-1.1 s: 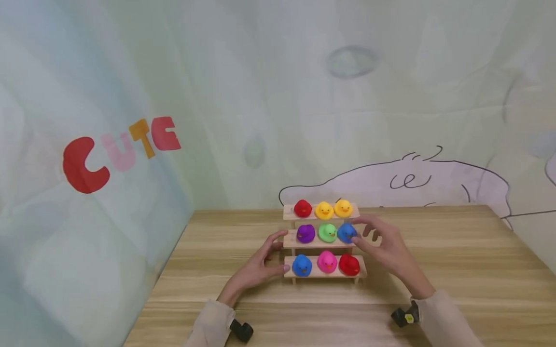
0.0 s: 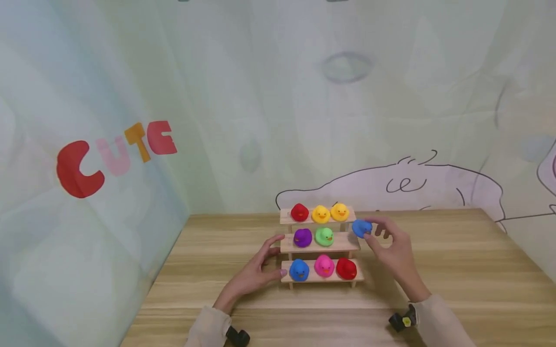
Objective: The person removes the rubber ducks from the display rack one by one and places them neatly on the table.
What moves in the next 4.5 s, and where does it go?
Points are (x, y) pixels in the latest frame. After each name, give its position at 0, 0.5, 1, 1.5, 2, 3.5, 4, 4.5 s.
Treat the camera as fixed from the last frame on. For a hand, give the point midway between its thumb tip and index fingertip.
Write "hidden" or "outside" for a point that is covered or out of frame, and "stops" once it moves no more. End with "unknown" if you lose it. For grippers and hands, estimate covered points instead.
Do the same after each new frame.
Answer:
blue rubber duck: (361, 228) (378, 228) (376, 237) stops
yellow rubber duck: (340, 212) (340, 212) (340, 212) (340, 212) (340, 212) (342, 211) (374, 207) (392, 227)
right hand: (352, 225) (368, 226) (367, 234) (365, 225) (348, 219) (331, 207) (365, 205) (382, 220)

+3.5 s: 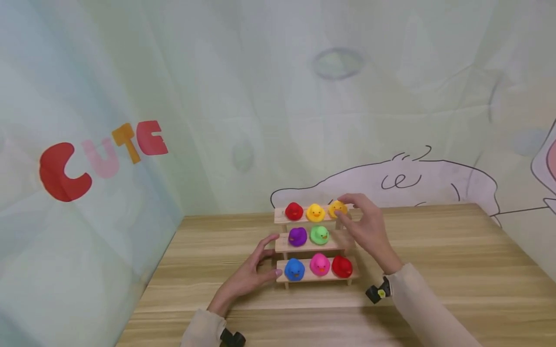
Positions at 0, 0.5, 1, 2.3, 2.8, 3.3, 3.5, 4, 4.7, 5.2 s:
yellow rubber duck: (337, 209) (369, 205) (387, 224) (386, 231) stops
green rubber duck: (319, 235) (319, 235) (319, 235) (319, 235) (319, 235) (355, 224) (382, 217) (405, 227) stops
right hand: (326, 205) (360, 202) (378, 218) (319, 225) (312, 230) (349, 218) (375, 212) (396, 219) (379, 209) (332, 199)

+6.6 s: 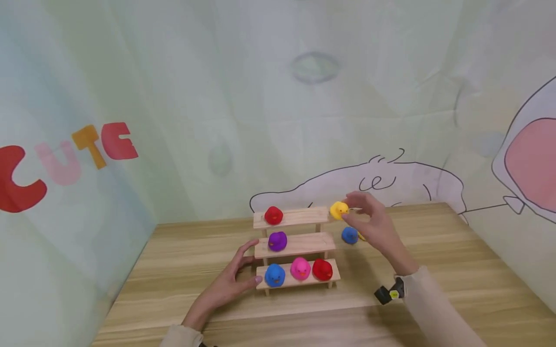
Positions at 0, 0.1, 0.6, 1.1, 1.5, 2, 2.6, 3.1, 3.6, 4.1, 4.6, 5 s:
yellow rubber duck: (339, 210) (348, 215) (356, 250) stops
red rubber duck: (273, 216) (273, 216) (273, 216) (273, 216) (273, 216) (273, 215) (305, 210) (350, 221) (378, 248) (373, 249) stops
right hand: (332, 205) (341, 209) (349, 240) (336, 231) (294, 211) (263, 211) (294, 207) (339, 220) (364, 246) (361, 247) (329, 223) (285, 227)

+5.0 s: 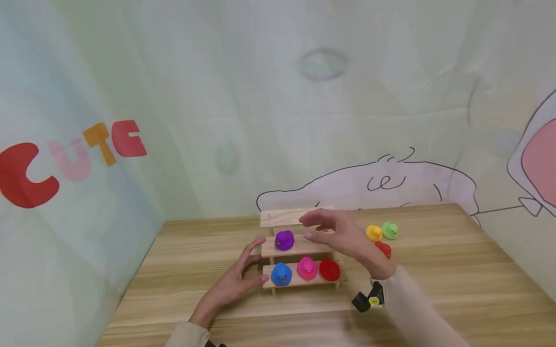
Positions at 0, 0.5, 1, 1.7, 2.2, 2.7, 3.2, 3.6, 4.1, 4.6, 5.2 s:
purple rubber duck: (284, 240) (284, 240) (285, 240) (324, 231) (369, 236) (399, 241) (401, 249) stops
right hand: (292, 227) (272, 233) (267, 236) (310, 227) (355, 231) (387, 236) (390, 242) (388, 240) (383, 233) (360, 241) (334, 259)

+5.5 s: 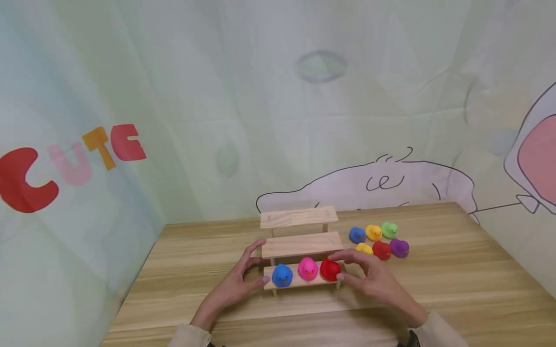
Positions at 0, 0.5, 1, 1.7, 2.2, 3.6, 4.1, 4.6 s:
red rubber duck: (329, 270) (333, 269) (357, 262) (371, 270) stops
pink rubber duck: (308, 269) (308, 269) (308, 269) (308, 269) (308, 269) (305, 269) (304, 269) (329, 263)
right hand: (322, 264) (326, 263) (348, 252) (361, 263) (357, 260) (296, 266) (294, 268) (319, 258)

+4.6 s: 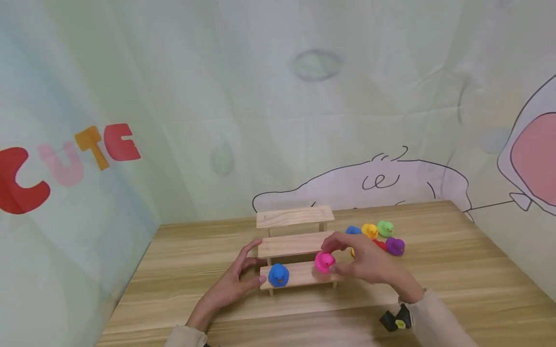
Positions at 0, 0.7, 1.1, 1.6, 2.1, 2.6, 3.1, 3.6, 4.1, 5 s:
pink rubber duck: (325, 262) (382, 257) (388, 266) (391, 270) (390, 267) (390, 267) (390, 267) (390, 267) (390, 267) hidden
blue rubber duck: (278, 276) (278, 276) (278, 276) (278, 276) (278, 276) (278, 276) (278, 276) (278, 276) (277, 276) (317, 253)
right hand: (315, 258) (370, 254) (379, 263) (381, 265) (377, 262) (342, 244) (302, 256) (277, 264) (265, 274) (304, 247)

